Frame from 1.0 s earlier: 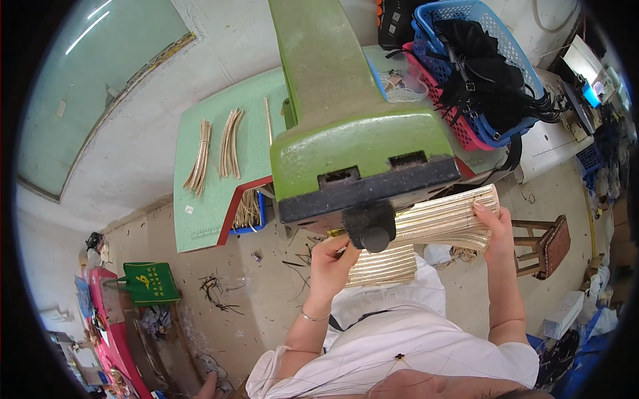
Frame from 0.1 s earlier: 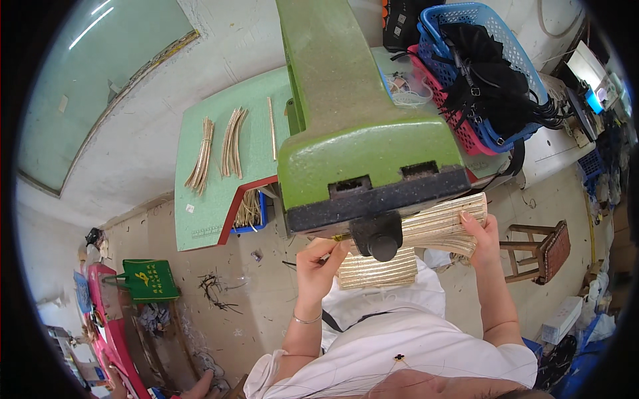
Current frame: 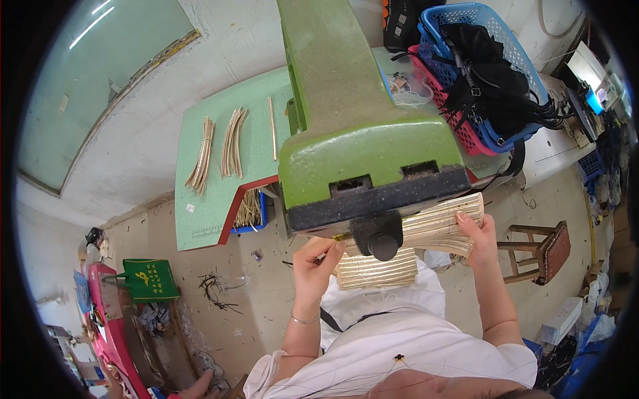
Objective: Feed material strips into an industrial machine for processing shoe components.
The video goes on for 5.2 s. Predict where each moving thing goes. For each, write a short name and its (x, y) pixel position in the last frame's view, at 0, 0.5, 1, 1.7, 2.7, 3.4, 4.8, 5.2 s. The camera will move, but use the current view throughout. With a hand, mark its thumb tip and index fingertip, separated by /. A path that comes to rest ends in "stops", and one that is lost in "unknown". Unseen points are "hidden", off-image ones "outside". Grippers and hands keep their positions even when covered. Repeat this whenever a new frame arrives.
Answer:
gold ribbed material sheet: (421, 228) (409, 236) (324, 251) (425, 232) (427, 226) (426, 224) (420, 230) (415, 232)
bunch of thin gold strips: hidden hidden hidden (343, 301) (350, 297) (352, 293) (342, 289) (339, 271)
left hand: (339, 244)/(339, 245) (316, 230)/(320, 234) (251, 239)/(261, 248) (352, 255)/(353, 246) (351, 239)/(352, 236) (349, 240)/(351, 240) (331, 240)/(333, 238) (320, 230)/(323, 230)
right hand: (461, 216)/(451, 214) (434, 223)/(425, 221) (363, 247)/(355, 246) (472, 217)/(464, 214) (474, 209)/(464, 206) (475, 210)/(465, 206) (460, 213)/(449, 209) (438, 218)/(428, 216)

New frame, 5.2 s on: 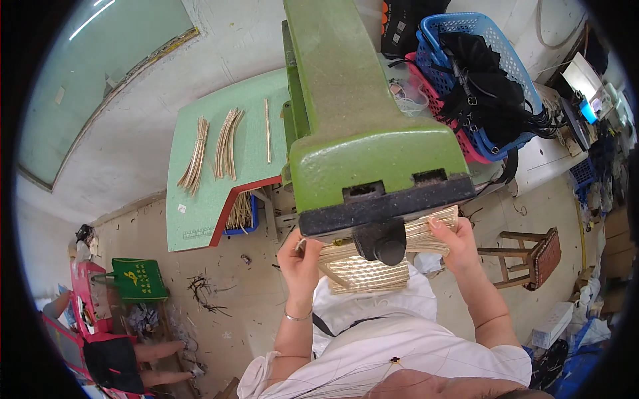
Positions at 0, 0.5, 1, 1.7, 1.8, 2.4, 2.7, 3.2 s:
gold ribbed material sheet: (409, 237) (315, 253) (351, 264) (421, 236) (422, 236) (355, 255) (307, 258) (360, 255)
bunch of thin gold strips: (332, 275) (287, 282) (309, 314) (342, 300) (342, 299) (322, 285) (288, 292) hidden
left hand: (314, 234)/(317, 234) (248, 239)/(254, 251) (294, 262)/(293, 260) (346, 246)/(349, 248) (343, 246)/(346, 250) (284, 234)/(289, 241) (238, 247)/(245, 259) (301, 257)/(303, 258)
right hand: (432, 224)/(422, 221) (357, 252)/(349, 250) (405, 240)/(397, 236) (467, 213)/(460, 212) (466, 214)/(458, 213) (412, 235)/(402, 235) (351, 255)/(351, 266) (401, 238)/(389, 235)

